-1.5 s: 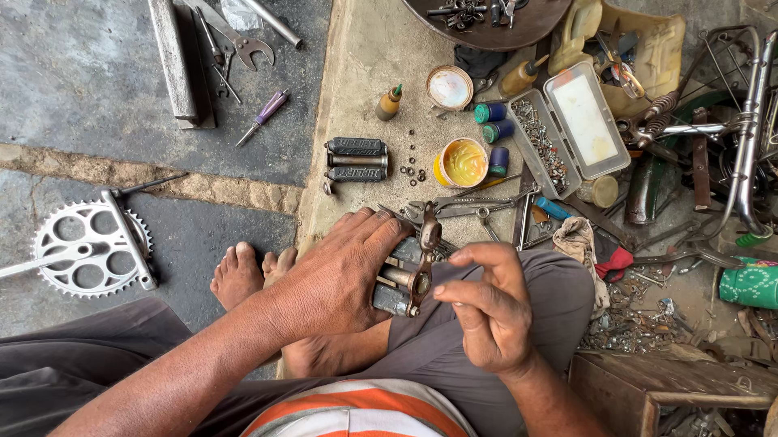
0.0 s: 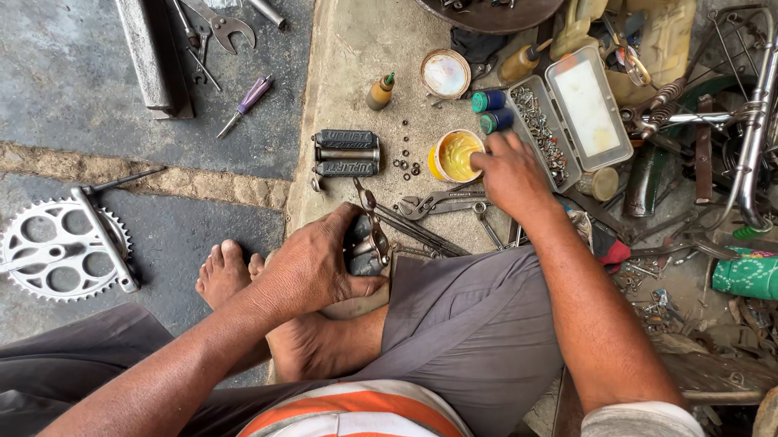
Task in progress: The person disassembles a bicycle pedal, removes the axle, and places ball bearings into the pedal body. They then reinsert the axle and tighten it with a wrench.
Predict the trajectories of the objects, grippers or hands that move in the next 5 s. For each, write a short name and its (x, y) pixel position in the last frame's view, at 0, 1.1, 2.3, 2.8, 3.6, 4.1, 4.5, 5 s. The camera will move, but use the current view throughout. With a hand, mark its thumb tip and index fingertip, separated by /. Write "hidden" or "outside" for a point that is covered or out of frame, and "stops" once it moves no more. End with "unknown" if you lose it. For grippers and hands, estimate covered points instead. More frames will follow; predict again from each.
black bicycle pedal: (361, 243) (353, 247) (371, 245) (388, 242) (396, 265) (393, 277) (384, 261) (369, 255)
left hand: (378, 288)/(358, 216) (372, 249)/(363, 207) (408, 330)/(365, 210) (377, 282)/(362, 206) (371, 300)/(412, 224) (379, 304)/(410, 238) (378, 286)/(389, 210) (391, 315)/(370, 219)
right hand: (488, 171)/(476, 167) (397, 320)/(388, 256) (425, 251)/(406, 203) (426, 258)/(465, 187) (421, 292)/(404, 262) (436, 285)/(418, 283) (425, 285)/(404, 271) (510, 182)/(509, 149)

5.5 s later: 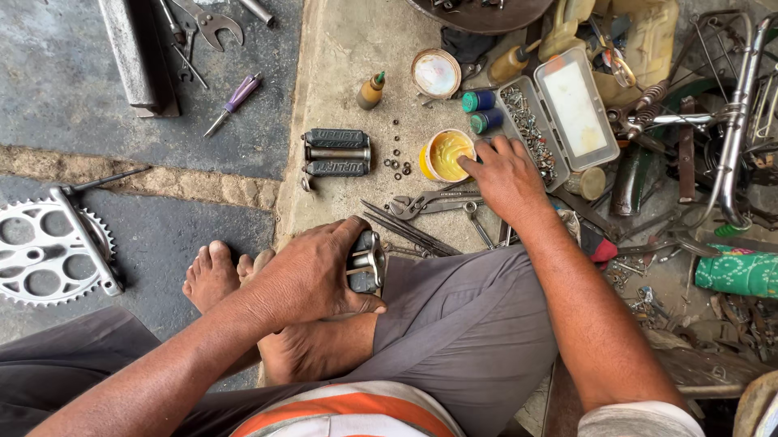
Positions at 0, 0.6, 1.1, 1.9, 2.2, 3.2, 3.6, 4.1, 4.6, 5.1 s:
black bicycle pedal: (363, 261) (365, 242) (368, 248) (368, 246) (369, 238) (381, 272) (384, 277) (375, 257) (355, 246) (360, 245)
left hand: (377, 313)/(357, 240) (385, 287)/(365, 205) (384, 291)/(372, 204) (365, 255)/(360, 199) (387, 278)/(362, 187) (372, 315)/(401, 227) (371, 314)/(403, 234) (386, 305)/(373, 211) (378, 306)/(352, 210) (383, 305)/(358, 210)
right hand: (480, 172)/(462, 159) (462, 223)/(446, 194) (410, 266)/(387, 246) (418, 278)/(397, 250) (385, 259)/(402, 190) (416, 289)/(397, 271) (425, 282)/(408, 285) (421, 279)/(403, 267) (462, 193)/(455, 156) (461, 191)/(458, 170)

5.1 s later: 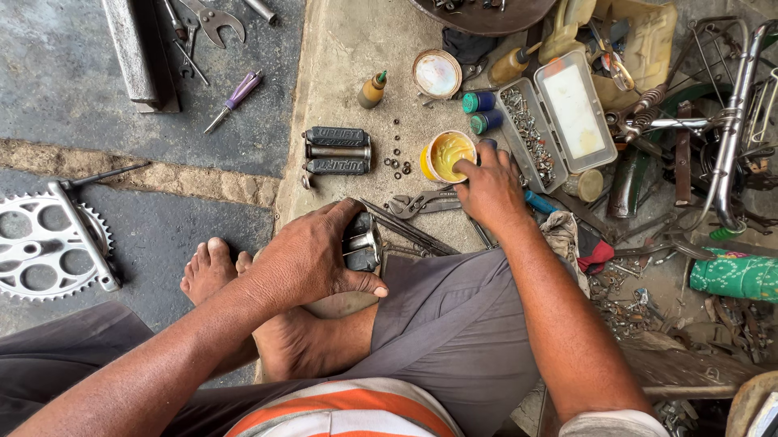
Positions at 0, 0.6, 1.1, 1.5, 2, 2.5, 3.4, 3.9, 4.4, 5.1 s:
black bicycle pedal: (360, 243) (371, 240) (373, 249) (372, 246) (366, 240) (381, 268) (382, 280) (374, 254) (355, 238) (349, 247)
left hand: (382, 303)/(357, 208) (395, 296)/(374, 193) (389, 299)/(381, 200) (383, 286)/(379, 197) (376, 266)/(365, 193) (383, 319)/(400, 231) (371, 316)/(407, 245) (384, 284)/(383, 202) (372, 280)/(357, 195) (344, 268)/(341, 215)
right hand: (460, 191)/(458, 171) (422, 267)/(403, 239) (425, 267)/(398, 255) (411, 264)/(389, 250) (375, 267)/(403, 192) (410, 271)/(412, 223) (410, 279)/(398, 282) (423, 288)/(398, 263) (415, 268)/(393, 257) (444, 108)/(462, 67)

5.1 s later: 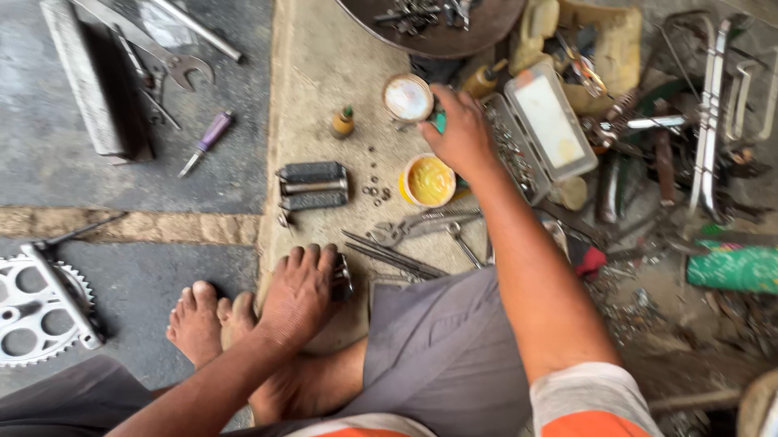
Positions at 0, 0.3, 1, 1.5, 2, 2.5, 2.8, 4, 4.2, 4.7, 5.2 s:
black bicycle pedal: (338, 277) (338, 276) (337, 274) (340, 277) (339, 277) (337, 279) (337, 281) (326, 254) (324, 254) (315, 265) (328, 260)
yellow grease tub: (427, 181) (427, 181) (427, 181) (427, 181) (427, 181) (418, 170) (381, 99) (382, 74) stops
round white tub lid: (407, 97) (399, 91) (466, 139) (432, 179) (423, 177) (427, 165) (388, 93) (386, 66) stops
small blue bearing container: (466, 171) (466, 171) (466, 171) (466, 171) (466, 171) (466, 171) (466, 171) (466, 171) (466, 171) (464, 169) (509, 134)
green container cap: (465, 184) (465, 184) (465, 184) (465, 184) (465, 184) (465, 184) (465, 184) (465, 184) (465, 184) (464, 181) (440, 182)
dirty beige rag: (553, 237) (553, 237) (553, 237) (553, 237) (553, 237) (553, 237) (553, 237) (530, 238) (528, 240) (539, 247) (555, 257)
left hand: (335, 299)/(327, 245) (327, 287)/(331, 249) (324, 284)/(333, 243) (333, 283)/(340, 244) (332, 287)/(338, 248) (325, 287)/(336, 250) (326, 283)/(334, 250) (322, 277)/(320, 220) (322, 276)/(322, 220) (337, 278)/(337, 238) (340, 267)/(337, 235)
right hand: (421, 128)/(434, 87) (384, 112)/(419, 63) (451, 145)/(488, 121) (431, 205)/(453, 185) (409, 198)/(423, 145) (415, 189)/(435, 129) (383, 129)/(394, 56) (516, 252)/(537, 241) (519, 255)/(542, 246) (462, 171)/(480, 156) (482, 155)/(506, 117)

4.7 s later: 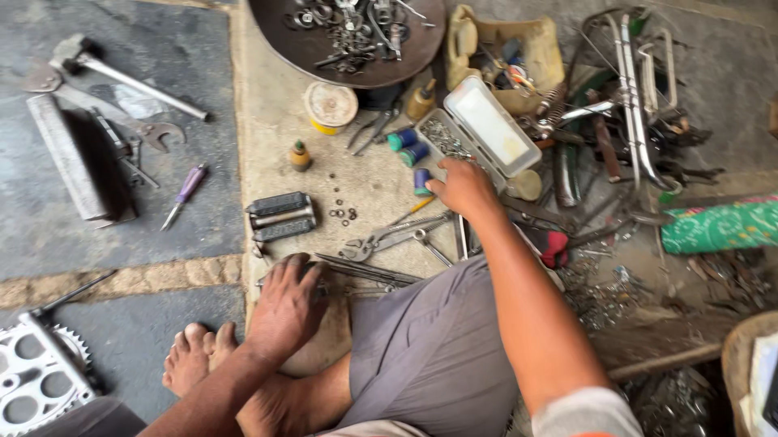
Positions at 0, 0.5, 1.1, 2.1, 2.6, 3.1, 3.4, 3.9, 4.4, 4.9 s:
black bicycle pedal: (298, 291) (307, 283) (288, 277) stops
small blue bearing container: (422, 180) (450, 141) (346, 210) (385, 197) (396, 199) (392, 200) (385, 196) (378, 194) (432, 176) (434, 175)
green container cap: (423, 191) (401, 196) (367, 205) (412, 188) (417, 184) (414, 176) (403, 178) (389, 192) (440, 172) (441, 168)
green container cap: (406, 158) (406, 158) (406, 158) (406, 158) (406, 158) (406, 158) (406, 158) (406, 158) (406, 158) (394, 168)
left hand: (324, 302)/(318, 264) (324, 291)/(318, 261) (373, 236)/(350, 198) (386, 233)/(403, 195) (419, 236)/(422, 199) (400, 232)/(412, 196) (397, 224)/(395, 194) (388, 221)/(380, 199) (400, 185)/(393, 167) (415, 173)/(393, 159)
right hand: (429, 184)/(444, 168) (442, 166)/(456, 129) (362, 210)/(376, 195) (416, 203)/(410, 181) (423, 201)/(417, 179) (422, 195)/(417, 173) (411, 205)/(404, 176) (386, 208)/(385, 189) (433, 189)/(450, 170) (444, 159)/(457, 153)

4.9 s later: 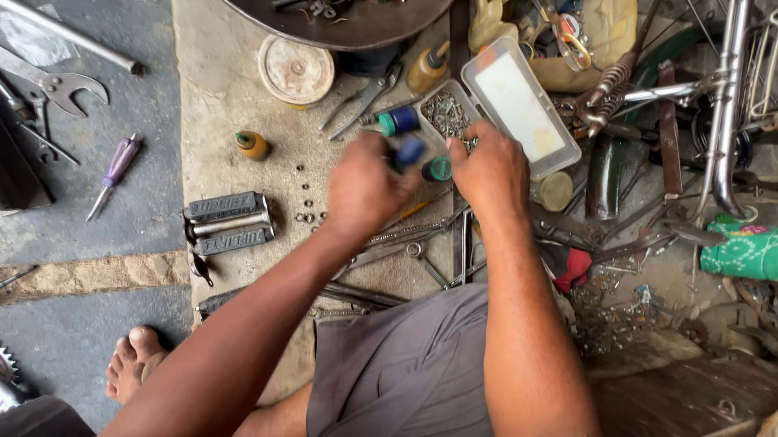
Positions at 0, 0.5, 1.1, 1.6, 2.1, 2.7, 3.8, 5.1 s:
small blue bearing container: (407, 153) (346, 181) (311, 199) (327, 237) (382, 262) (432, 280) (370, 184) (371, 208)
green container cap: (383, 163) (362, 180) (329, 188) (388, 181) (384, 193) (384, 193) hidden (388, 196)
left hand: (410, 162)/(384, 141) (355, 201)/(345, 150) (302, 185)/(325, 180) (313, 188)/(349, 223) (366, 208)/(407, 242) (419, 230)/(464, 261) (345, 150)/(373, 156) (360, 191)/(378, 188)
right hand: (450, 142)/(469, 134) (357, 191)/(366, 166) (324, 205)/(323, 172) (386, 191)/(382, 155) (389, 167)/(395, 143) (408, 159)/(408, 147) (374, 208)/(370, 160) (377, 208)/(397, 189)

